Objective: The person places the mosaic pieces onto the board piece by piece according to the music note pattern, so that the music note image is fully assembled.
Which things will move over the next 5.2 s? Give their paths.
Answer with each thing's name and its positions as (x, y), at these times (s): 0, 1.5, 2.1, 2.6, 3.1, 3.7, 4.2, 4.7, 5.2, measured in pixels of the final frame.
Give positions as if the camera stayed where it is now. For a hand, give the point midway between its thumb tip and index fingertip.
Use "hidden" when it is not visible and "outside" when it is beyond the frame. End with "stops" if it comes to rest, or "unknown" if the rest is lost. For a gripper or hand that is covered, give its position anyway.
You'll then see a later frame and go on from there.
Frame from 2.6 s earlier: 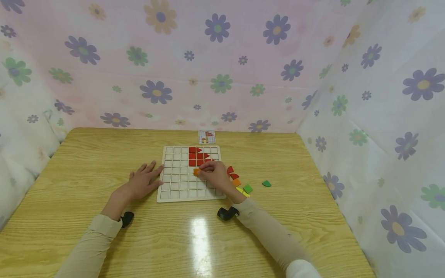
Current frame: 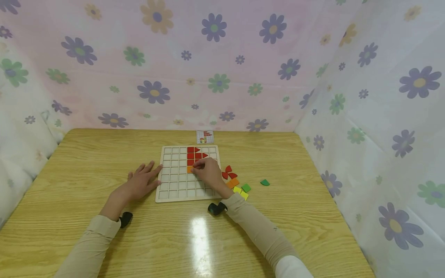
green square tile: (246, 188) (246, 188) (244, 186) (244, 183) (243, 181) (241, 178) (234, 175) (218, 182) (203, 185)
right hand: (195, 169) (252, 185) (252, 187) (252, 186) (251, 183) (249, 178) (241, 175) (224, 180) (209, 183)

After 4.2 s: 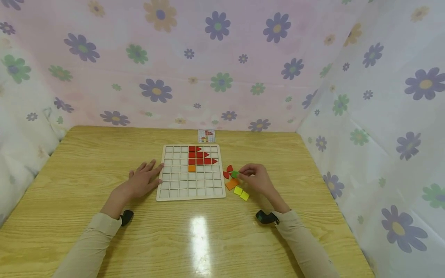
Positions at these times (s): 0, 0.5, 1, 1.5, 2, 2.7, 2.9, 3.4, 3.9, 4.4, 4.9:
green square tile: (235, 175) (219, 182) (204, 184) (194, 176) stops
right hand: (242, 176) (225, 180) (210, 182) (199, 175) (198, 174) (197, 175) (197, 175) (197, 175) (197, 176) (197, 175) (201, 174)

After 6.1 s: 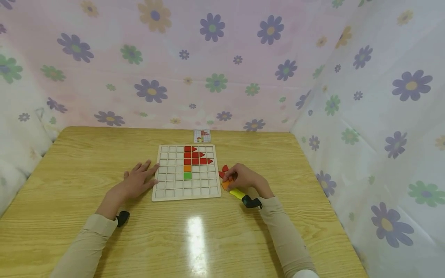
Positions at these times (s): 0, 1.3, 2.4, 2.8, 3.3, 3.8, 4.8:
orange square tile: (226, 185) (225, 184) (190, 182) stops
right hand: (229, 187) (228, 187) (194, 182) stops

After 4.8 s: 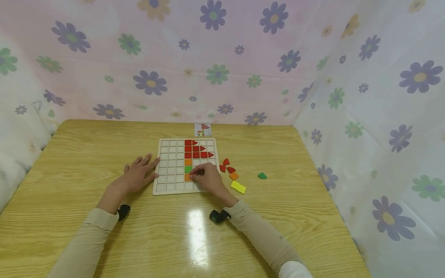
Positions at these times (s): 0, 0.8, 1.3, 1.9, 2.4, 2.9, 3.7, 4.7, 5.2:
red quarter-circle tile: (222, 168) (222, 168) (222, 168) (223, 168) (209, 172) (198, 187) (190, 185) (187, 186) (187, 186)
right hand: (193, 177) (221, 162) (226, 169) (225, 170) (212, 172) (199, 185) (194, 186) (190, 185) (189, 185)

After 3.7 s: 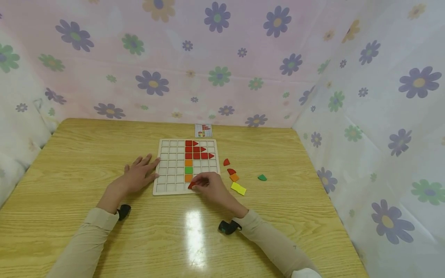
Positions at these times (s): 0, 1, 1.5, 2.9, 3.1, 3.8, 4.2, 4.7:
right hand: (195, 187) (190, 186) (190, 186) (193, 184) (199, 181) (240, 187) (241, 186) (238, 180)

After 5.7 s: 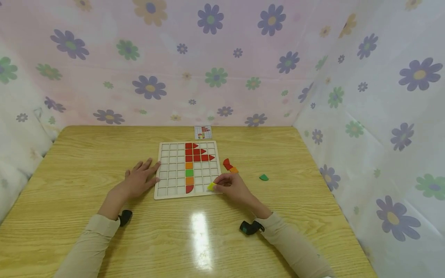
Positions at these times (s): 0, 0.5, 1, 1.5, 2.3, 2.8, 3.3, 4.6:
yellow square tile: (211, 187) (199, 190) (185, 190) (182, 189) stops
right hand: (218, 187) (204, 191) (190, 190) (186, 189) (183, 188) (183, 188) (184, 189) (234, 179)

